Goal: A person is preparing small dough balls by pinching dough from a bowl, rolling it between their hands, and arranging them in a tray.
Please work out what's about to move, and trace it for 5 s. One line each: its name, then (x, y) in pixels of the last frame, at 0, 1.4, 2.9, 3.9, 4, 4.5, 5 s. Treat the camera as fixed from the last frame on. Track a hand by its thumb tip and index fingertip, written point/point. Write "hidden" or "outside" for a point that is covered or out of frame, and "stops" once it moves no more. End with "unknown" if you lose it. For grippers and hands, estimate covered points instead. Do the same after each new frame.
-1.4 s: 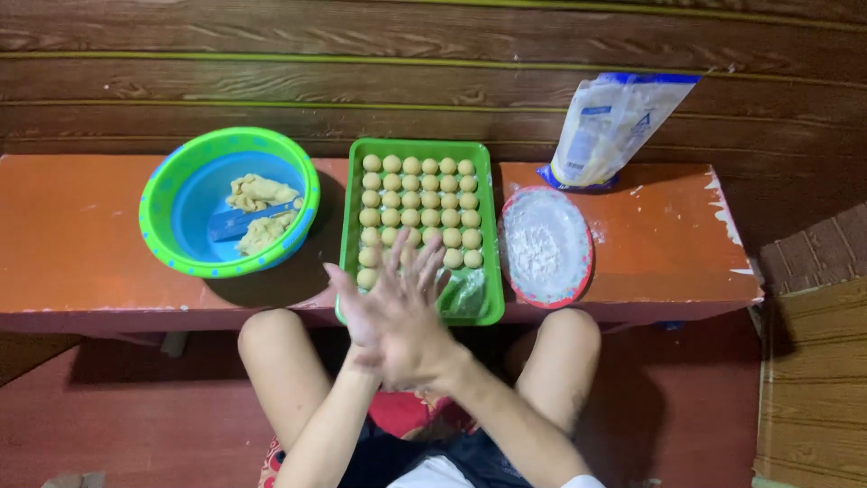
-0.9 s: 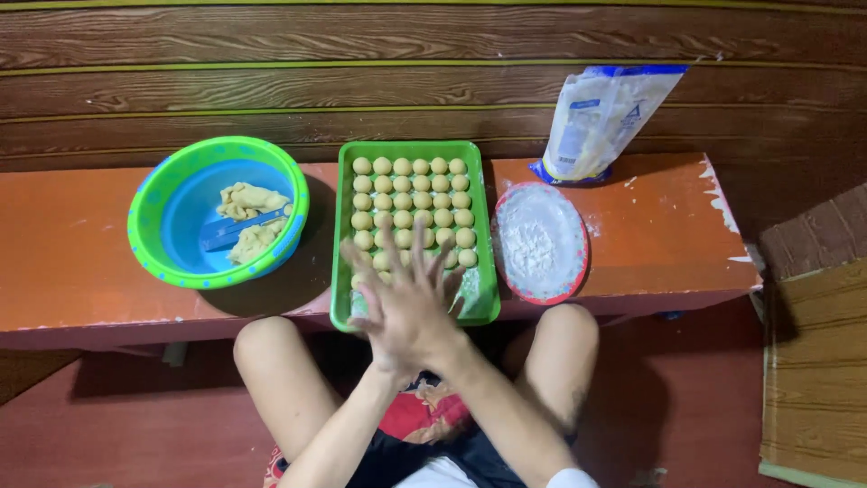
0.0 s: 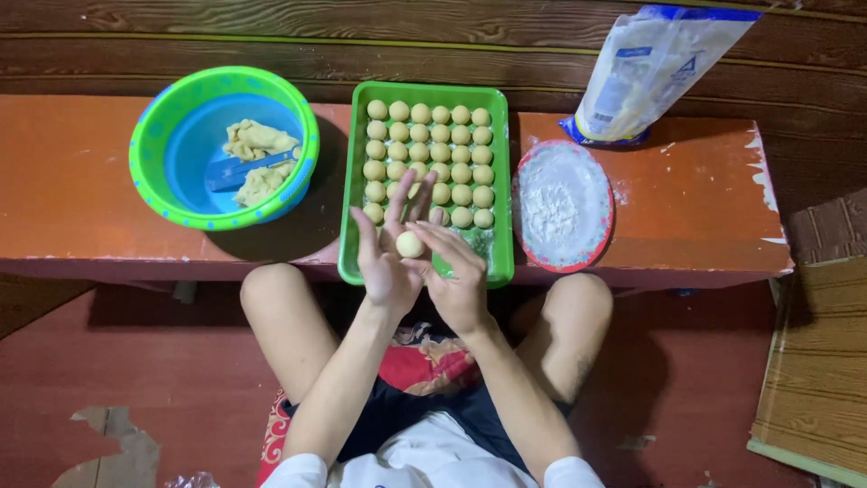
small round dough ball: (409, 244) (442, 241) (436, 239) hidden hidden hidden hidden
blue plastic spatula: (244, 169) (244, 169) (244, 169) (253, 166) (253, 156) (214, 122) (209, 123)
left hand: (349, 206)/(406, 169) (391, 235)/(389, 221) (396, 238)/(391, 228) (258, 208)/(260, 174) (255, 205)/(259, 173) (260, 202)/(263, 167) (248, 162)/(238, 158)
right hand: (404, 260)/(412, 220) (445, 255)/(438, 235) (438, 252)/(438, 236) (292, 158)/(286, 145) (293, 163)/(289, 147) (266, 131)/(256, 120) (257, 131)/(256, 116)

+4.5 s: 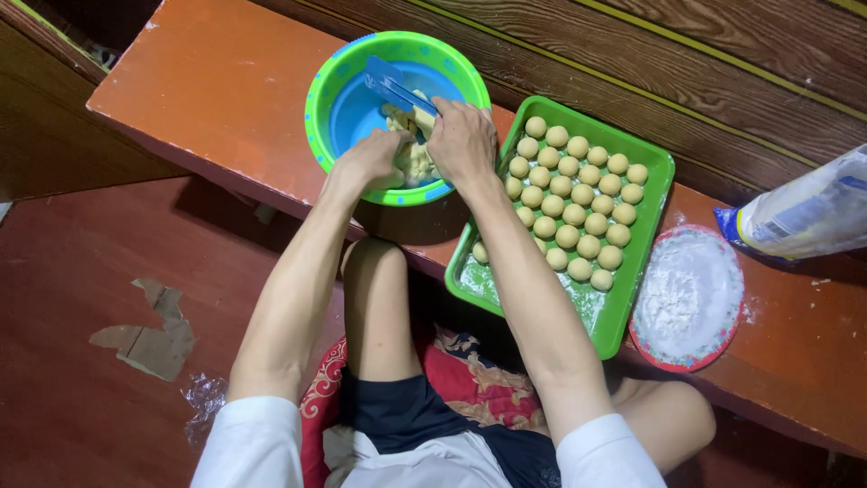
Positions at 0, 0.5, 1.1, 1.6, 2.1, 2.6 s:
blue plastic spatula: (400, 89) (400, 90) (450, 84) (442, 140) (438, 139) (426, 131)
left hand: (396, 177)/(410, 144) (411, 139)/(402, 131) (406, 154)/(403, 154) (416, 146)/(418, 139) (415, 143)/(417, 141) (409, 142)/(406, 139)
right hand: (439, 116)/(431, 100) (433, 114)/(436, 98) (460, 125)/(461, 99) (467, 177)/(462, 153) (458, 172)/(453, 150) (447, 164)/(441, 143)

